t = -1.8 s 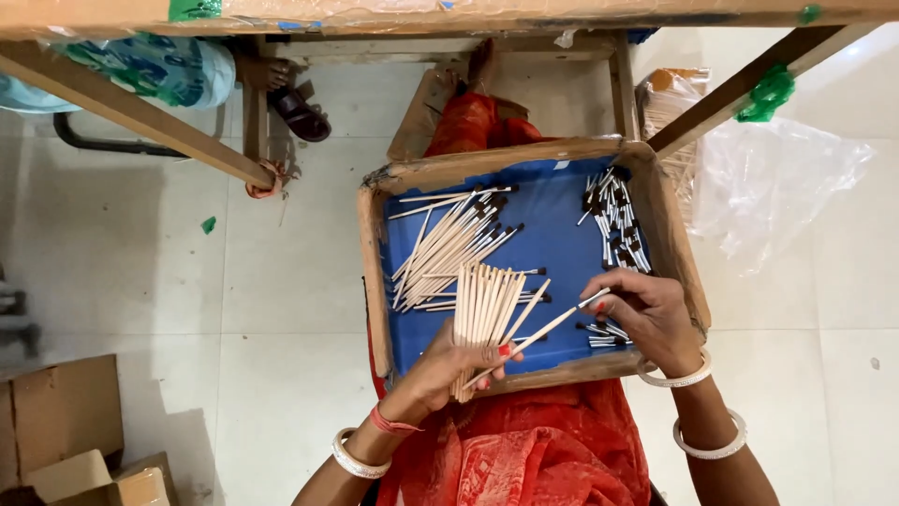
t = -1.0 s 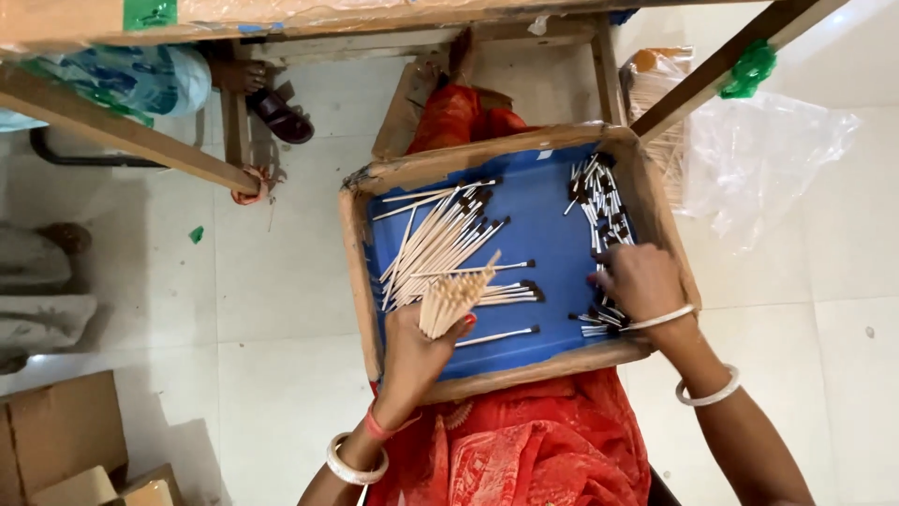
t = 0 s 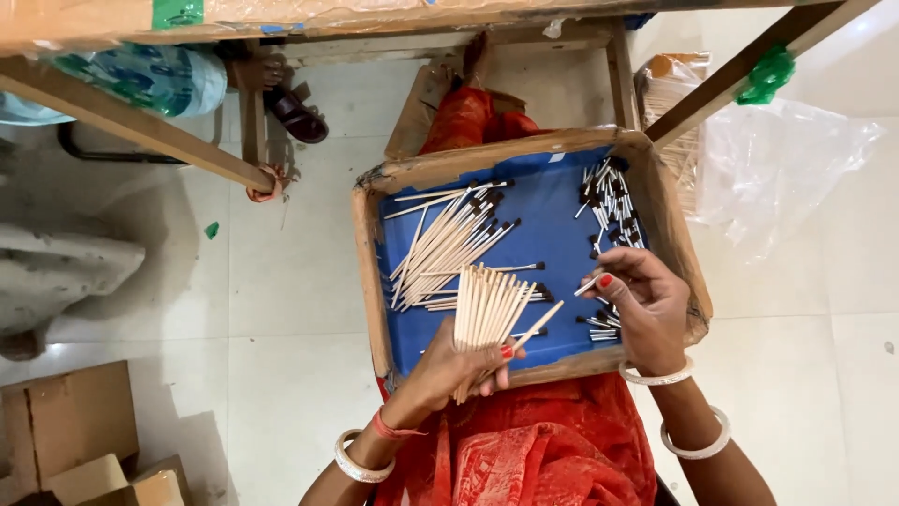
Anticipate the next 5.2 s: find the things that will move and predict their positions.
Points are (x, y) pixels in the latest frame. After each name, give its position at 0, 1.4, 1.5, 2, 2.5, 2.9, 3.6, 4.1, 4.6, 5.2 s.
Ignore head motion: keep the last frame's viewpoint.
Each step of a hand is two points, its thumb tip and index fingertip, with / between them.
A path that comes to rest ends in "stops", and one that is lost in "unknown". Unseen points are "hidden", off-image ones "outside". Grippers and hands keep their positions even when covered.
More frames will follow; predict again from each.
bundle of wooden sticks: (486, 315) (487, 316) (479, 311) (470, 296) (479, 312) (479, 314) (489, 311) (602, 393) (487, 320) (492, 325)
black-tipped brush head: (590, 284) (549, 289) hidden hidden hidden hidden hidden hidden hidden hidden
small bunch of brush heads: hidden hidden hidden hidden (586, 283) (578, 284) (567, 301) (569, 296) (570, 290) (543, 307)
left hand: (506, 348)/(513, 344) (470, 338)/(481, 322) (458, 333)/(474, 301) (486, 326)/(495, 315) (501, 346)/(504, 337) (505, 351)/(506, 338) (506, 352)/(511, 336) (579, 399)/(584, 396) (506, 364)/(522, 351) (507, 367)/(518, 352)
right hand: (602, 276)/(601, 260) (567, 282)/(575, 259) (573, 283)/(578, 259) (600, 287)/(601, 282) (604, 274)/(602, 266) (596, 276)/(594, 267) (591, 290)/(586, 275) (654, 331)/(656, 317) (589, 280)/(588, 263) (558, 301)/(561, 285)

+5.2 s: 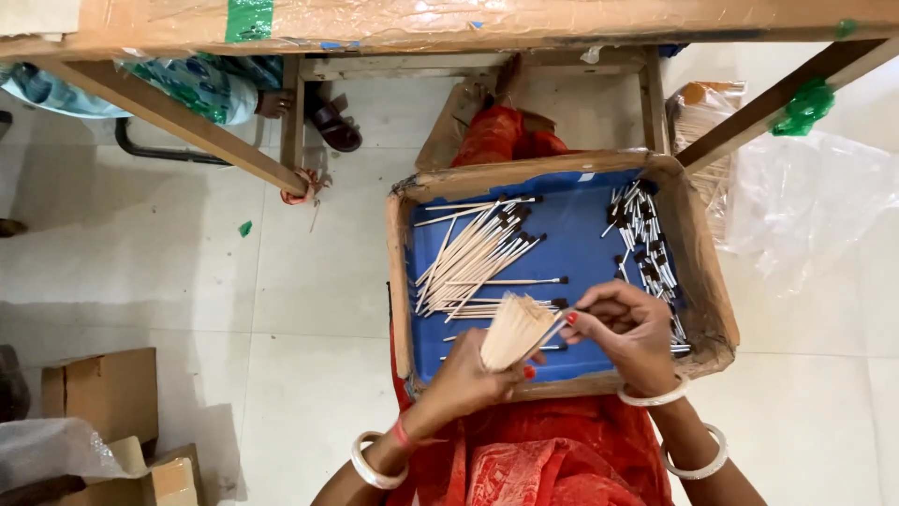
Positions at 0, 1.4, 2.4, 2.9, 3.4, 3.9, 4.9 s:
bundle of wooden sticks: (514, 333) (514, 328) (492, 313) (497, 311) (506, 316) (508, 322) (518, 330)
small bunch of brush heads: (565, 319) (590, 297) hidden hidden hidden hidden hidden
left hand: (527, 376)/(539, 362) (526, 362)/(530, 356) (473, 330)/(494, 300) (492, 327)/(494, 300) (524, 353)/(533, 354) (531, 356)/(535, 351) (527, 374)/(550, 363)
right hand: (580, 314)/(583, 299) (604, 289)/(607, 268) (601, 317)/(601, 296) (628, 341)/(633, 337) (627, 315)/(626, 296) (617, 305)/(618, 291) (602, 302)/(602, 290)

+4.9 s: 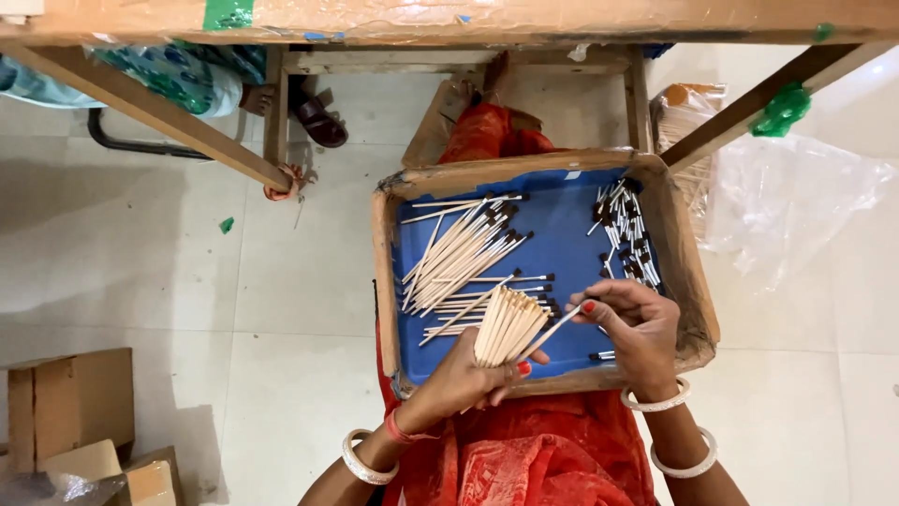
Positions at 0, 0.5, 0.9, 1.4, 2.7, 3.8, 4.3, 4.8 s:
bundle of wooden sticks: (507, 329) (505, 327) (513, 333) (459, 306) (474, 316) (371, 297) (428, 304) (494, 307)
small bunch of brush heads: (579, 309) (576, 314) (552, 291) hidden hidden hidden hidden hidden
left hand: (517, 372)/(539, 361) (524, 372)/(537, 363) (494, 353)/(510, 323) (480, 320)/(492, 316) (500, 350)/(505, 340) (396, 292)/(416, 291) (454, 311)/(466, 314) (509, 333)/(513, 327)
right hand: (589, 301)/(590, 289) (587, 305)/(589, 294) (575, 303)/(577, 281) (602, 334)/(609, 328) (585, 285)/(580, 277) (469, 220)/(465, 213) (515, 279)/(499, 275) (581, 327)/(560, 304)

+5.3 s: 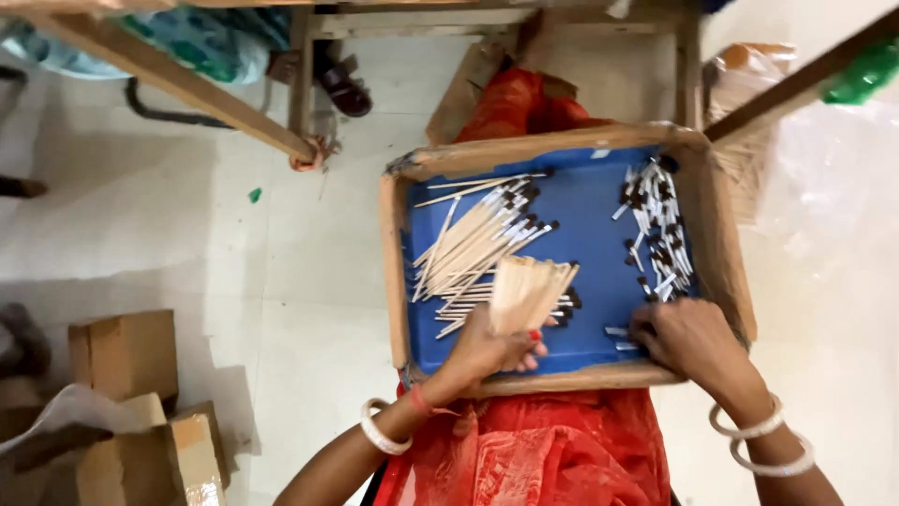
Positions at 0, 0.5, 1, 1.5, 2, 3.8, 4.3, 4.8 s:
bundle of wooden sticks: (524, 297) (491, 288) (504, 308) (508, 309) (531, 328) (494, 293) (490, 249) (487, 208)
black-tipped brush head: hidden (615, 299) (632, 297) (617, 298) (588, 284) hidden hidden hidden
left hand: (536, 334)/(546, 320) (513, 321)/(521, 304) (525, 348)/(527, 343) (529, 349)/(533, 347) (500, 347)/(520, 308) (477, 323)/(473, 301) unknown
right hand: (637, 330)/(640, 327) (624, 303)/(624, 297) (636, 301)/(632, 286) (629, 294)/(620, 283) (608, 286)/(606, 272) (598, 275)/(591, 255) unknown

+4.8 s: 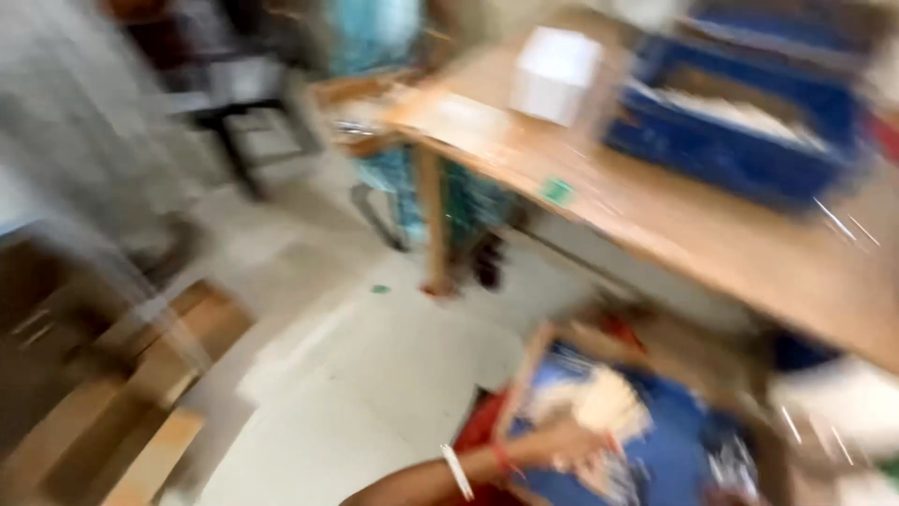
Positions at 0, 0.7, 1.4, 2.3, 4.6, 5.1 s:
bundle of wooden sticks: (608, 408) (682, 466) (676, 465) (671, 465) hidden hidden
small bunch of brush heads: hidden (783, 505) outside (706, 489) hidden hidden
left hand: (592, 450)/(612, 456) outside/(700, 504) (660, 498)/outside (640, 460)/(670, 450) unknown
right hand: (709, 486)/(704, 482) outside/(793, 493) outside (728, 495)/(730, 476) unknown

